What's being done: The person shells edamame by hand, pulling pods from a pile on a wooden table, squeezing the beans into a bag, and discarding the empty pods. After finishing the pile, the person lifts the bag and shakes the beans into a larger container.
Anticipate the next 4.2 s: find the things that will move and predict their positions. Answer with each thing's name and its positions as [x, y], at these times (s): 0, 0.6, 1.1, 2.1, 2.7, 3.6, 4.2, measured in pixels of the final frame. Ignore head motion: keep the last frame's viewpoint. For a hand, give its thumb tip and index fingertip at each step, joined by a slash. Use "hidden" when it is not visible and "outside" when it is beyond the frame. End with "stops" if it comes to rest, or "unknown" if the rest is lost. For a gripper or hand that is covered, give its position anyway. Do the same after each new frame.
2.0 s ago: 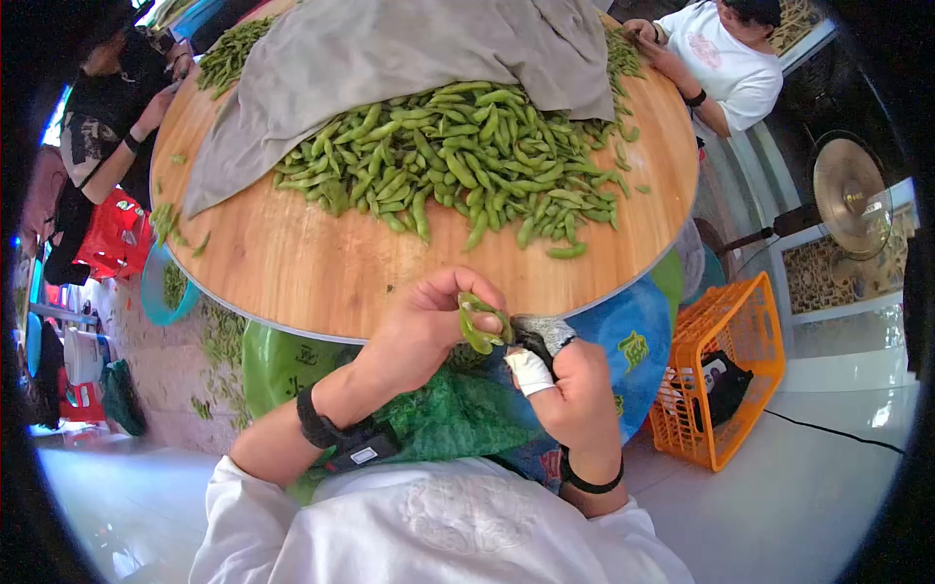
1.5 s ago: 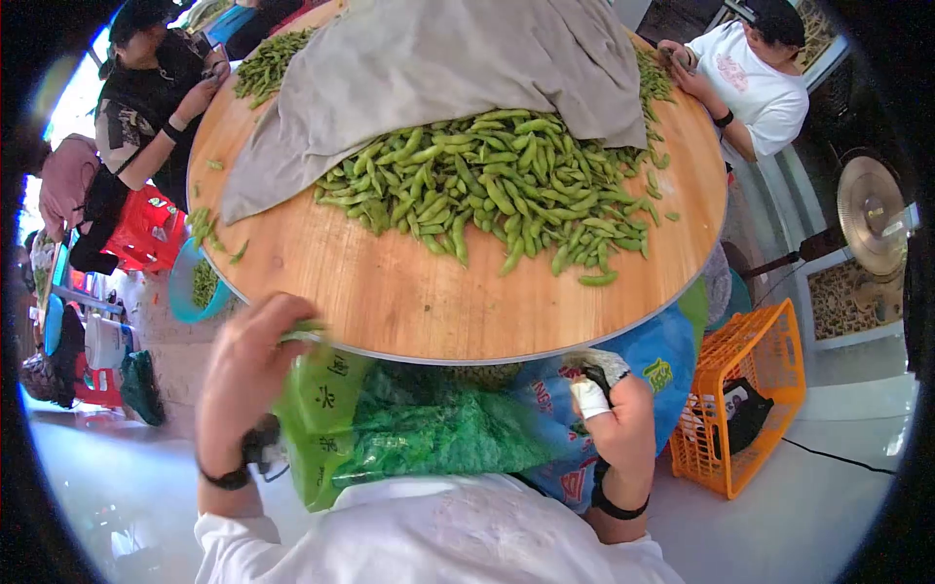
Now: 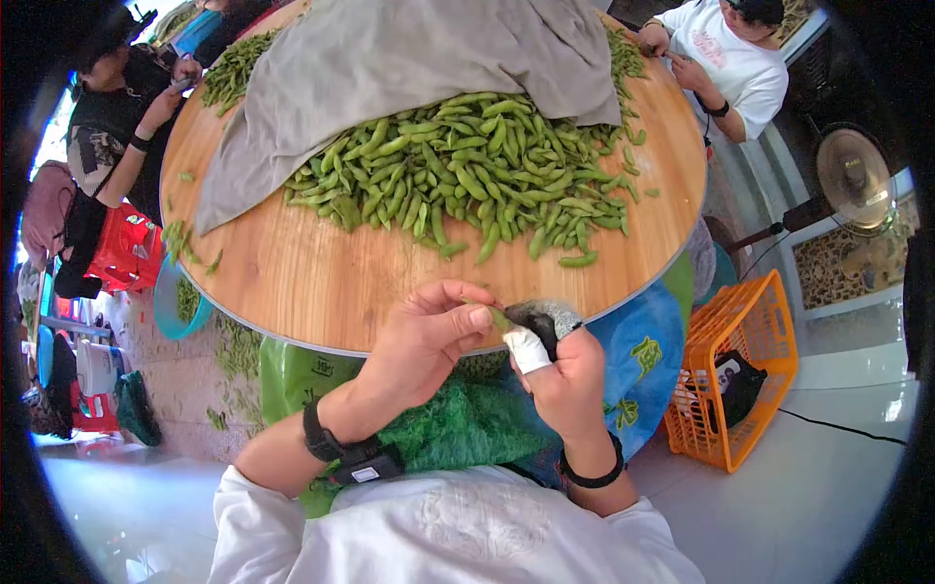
small black-handled shelling blade: [538, 328] [521, 348] [529, 358] [554, 339] [556, 332] [549, 341] [543, 368]
green edamame pod: [494, 317] [497, 323] [502, 348] [512, 361] [512, 363] [528, 363] [509, 379]
left hand: [485, 310]/[486, 293] [483, 306]/[482, 295] [484, 336]/[481, 330] [507, 362]/[506, 323] [507, 378]/[507, 356] [493, 383]/[521, 369] [488, 396]/[507, 352]
right hand: [515, 338]/[514, 327] [509, 359]/[511, 363] [512, 370]/[506, 358] [526, 348]/[529, 348] [536, 340]/[533, 348] [544, 339]/[533, 356] [516, 380]/[514, 380]

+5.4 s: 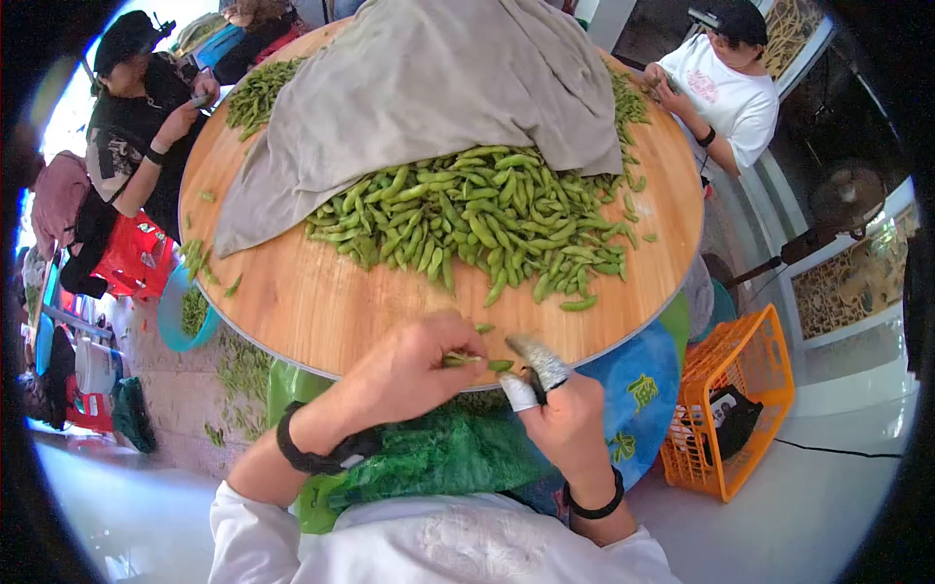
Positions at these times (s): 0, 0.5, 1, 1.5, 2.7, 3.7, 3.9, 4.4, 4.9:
small black-handled shelling blade: [535, 383] [522, 390] [507, 385] [526, 386] [538, 385] [521, 384] [525, 387] [529, 390] [540, 382]
curved green edamame pod: [476, 362] [490, 363] [489, 360] [498, 391] hidden hidden hidden hidden hidden
left hand: [472, 363]/[475, 354] [494, 368]/[490, 362] [488, 356]/[485, 352] [491, 386]/[493, 376] [470, 336]/[467, 312] [492, 357]/[487, 338] [494, 369]/[489, 348] [515, 377]/[509, 354] [500, 377]/[506, 342]
right hand: [512, 375]/[521, 348] [495, 397]/[500, 395] [501, 395]/[498, 404] [522, 400]/[513, 399] [526, 403]/[518, 386] [507, 400]/[508, 389] [512, 401]/[505, 396] [517, 399]/[524, 376] [530, 389]/[522, 386]

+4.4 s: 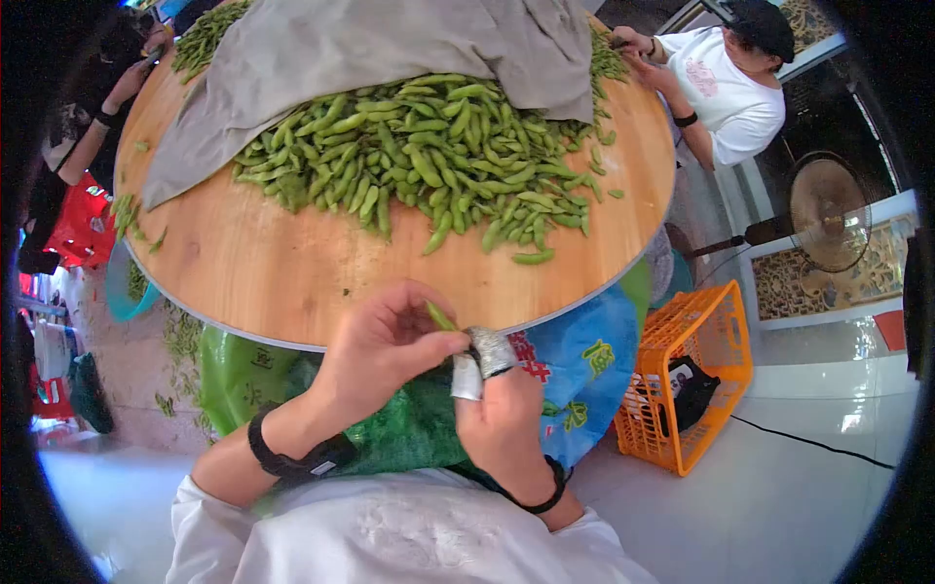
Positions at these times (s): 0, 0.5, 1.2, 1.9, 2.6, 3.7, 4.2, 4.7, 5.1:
small black-handled shelling blade: [473, 355] [487, 345] [476, 346] [485, 347] [506, 346] [498, 346] [468, 370] [461, 372] [413, 328]
green edamame pod: [444, 320] [454, 321] [462, 329] [472, 323] [484, 378] [455, 370] [374, 361] [180, 295] [180, 295]
left hand: [456, 339]/[449, 311] [440, 337]/[447, 296] [440, 353]/[465, 309] [460, 346]/[462, 311] [464, 391]/[477, 373] [438, 363]/[431, 347] [338, 384]/[332, 364] [296, 198]/[274, 198] [323, 248]/[322, 254]
right hand: [460, 365]/[468, 338] [475, 353]/[466, 349] [462, 363]/[475, 361] [466, 360]/[479, 355] [501, 359]/[493, 368] [478, 355]/[480, 371] [444, 386]/[443, 371] [433, 396]/[432, 363] [398, 352]/[388, 325]

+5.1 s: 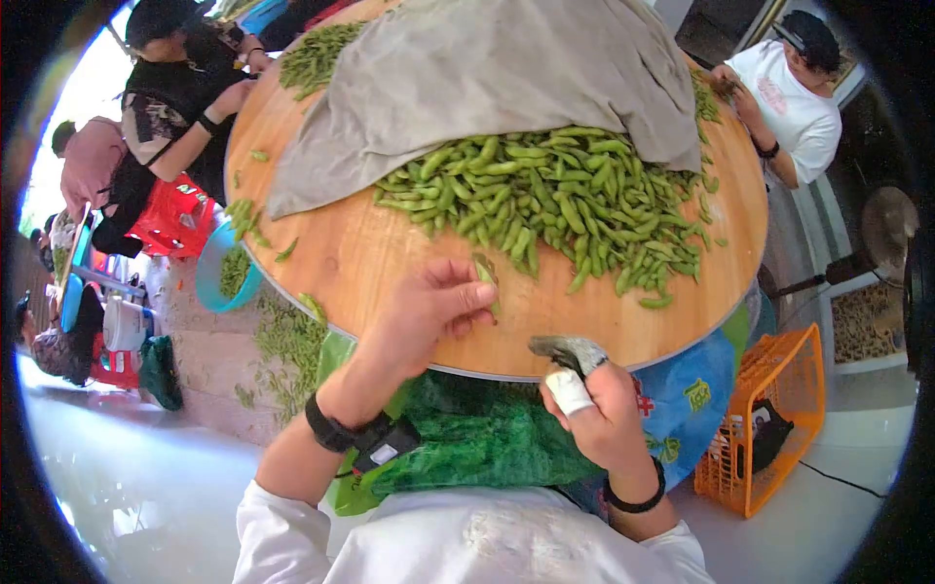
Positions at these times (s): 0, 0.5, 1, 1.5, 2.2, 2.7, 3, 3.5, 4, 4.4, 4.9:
small black-handled shelling blade: [567, 362] [567, 358] [583, 360] [607, 367] [617, 377] [622, 369] [630, 360] [642, 368] [657, 342] [625, 341] [598, 377]
stringy green edamame pod: [488, 285] [543, 315] [565, 324] [580, 343] [575, 375] [577, 398] [585, 394] [595, 401] [611, 367] [568, 355] [535, 330]
left hand: [491, 284]/[485, 289] [550, 322]/[541, 307] [571, 340]/[568, 323] [570, 357]/[575, 346] [559, 373]/[558, 366] [563, 388]/[576, 380] [565, 385]/[577, 373] [571, 405]/[579, 397] [551, 406]/[568, 396] [579, 386]/[587, 365] [562, 355]/[563, 339]
right hand: [554, 383]/[543, 358] [557, 377]/[564, 379] [573, 369]/[575, 358] [605, 383]/[596, 375] [589, 385]/[595, 364] [599, 387]/[592, 386] [615, 375]/[608, 368] [617, 371]/[614, 374] [637, 354]/[636, 357] [605, 349]/[597, 353] [569, 379]/[576, 362]

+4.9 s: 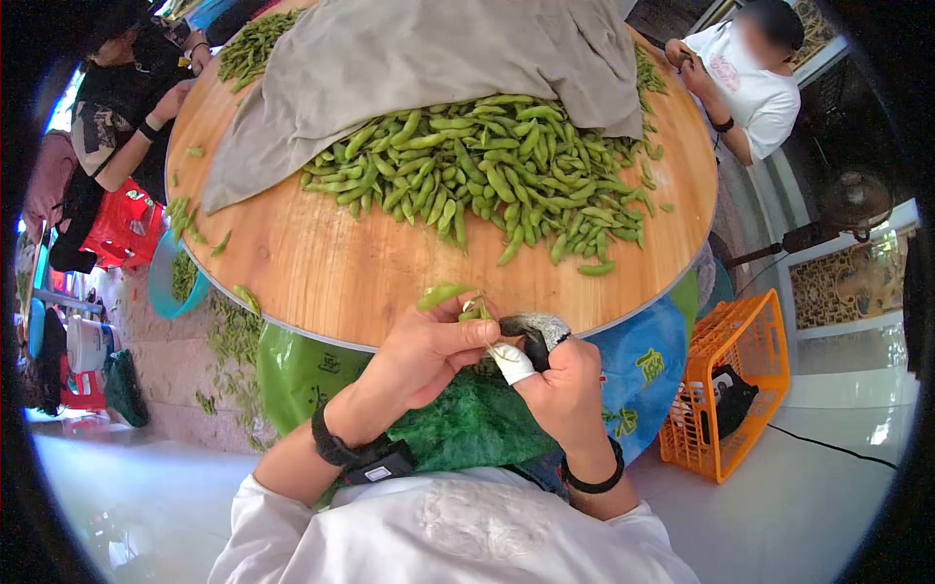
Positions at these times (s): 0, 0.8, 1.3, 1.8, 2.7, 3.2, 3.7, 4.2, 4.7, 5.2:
small black-handled shelling blade: [533, 347] [505, 339] [517, 351] [522, 341] [549, 343] [554, 346] [570, 340] [563, 337] [581, 352] [558, 358]
stringy green edamame pod: [462, 302] [448, 292] [472, 308] [473, 304] [486, 316] [484, 337] [491, 320] [513, 358] [532, 378] [508, 383]
left hand: [492, 326]/[492, 310] [482, 308]/[481, 302] [483, 329]/[496, 332] [502, 319]/[499, 305] [503, 331]/[508, 322] [498, 331]/[501, 328] [515, 336]/[507, 330] [503, 355]/[504, 331] [499, 410]/[514, 390] [504, 366]/[513, 357]
right hand: [502, 351]/[509, 333] [496, 363]/[499, 344] [510, 360]/[496, 364] [512, 352]/[508, 344] [525, 343]/[530, 339] [522, 356]/[520, 345] [545, 363]/[537, 346] [536, 361]/[530, 352] [550, 379]/[547, 362] [521, 385]/[524, 369]

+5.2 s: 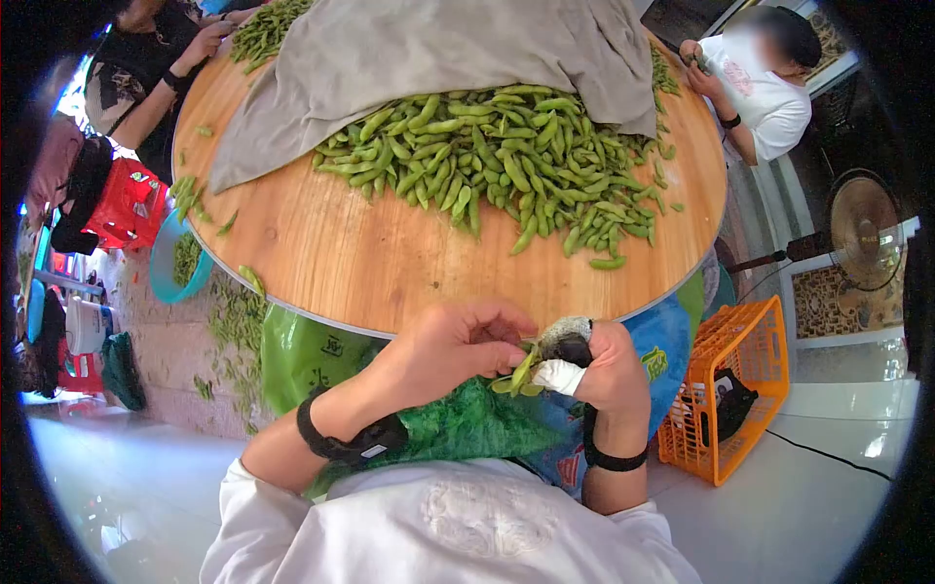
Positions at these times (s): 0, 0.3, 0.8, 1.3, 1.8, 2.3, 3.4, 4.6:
small black-handled shelling blade: [571, 349] [579, 309] [539, 346] [540, 326] [509, 337] [530, 339] [536, 359] [514, 327]
stringy green edamame pod: [520, 372] [481, 275] [478, 285] [491, 293] [467, 282] [477, 296] hidden hidden
left hand: [517, 355]/[526, 347] [467, 280]/[480, 273] [466, 295]/[469, 301] [493, 309]/[490, 313] [487, 296]/[490, 286] [492, 314]/[497, 307] [332, 165]/[335, 155] [479, 300]/[481, 278]
right hand: [533, 375]/[537, 359] [563, 329]/[550, 303] [524, 370]/[519, 337] [520, 340]/[514, 341] [497, 360]/[513, 360] [519, 355]/[509, 346] [519, 373]/[516, 359] [506, 340]/[501, 337]

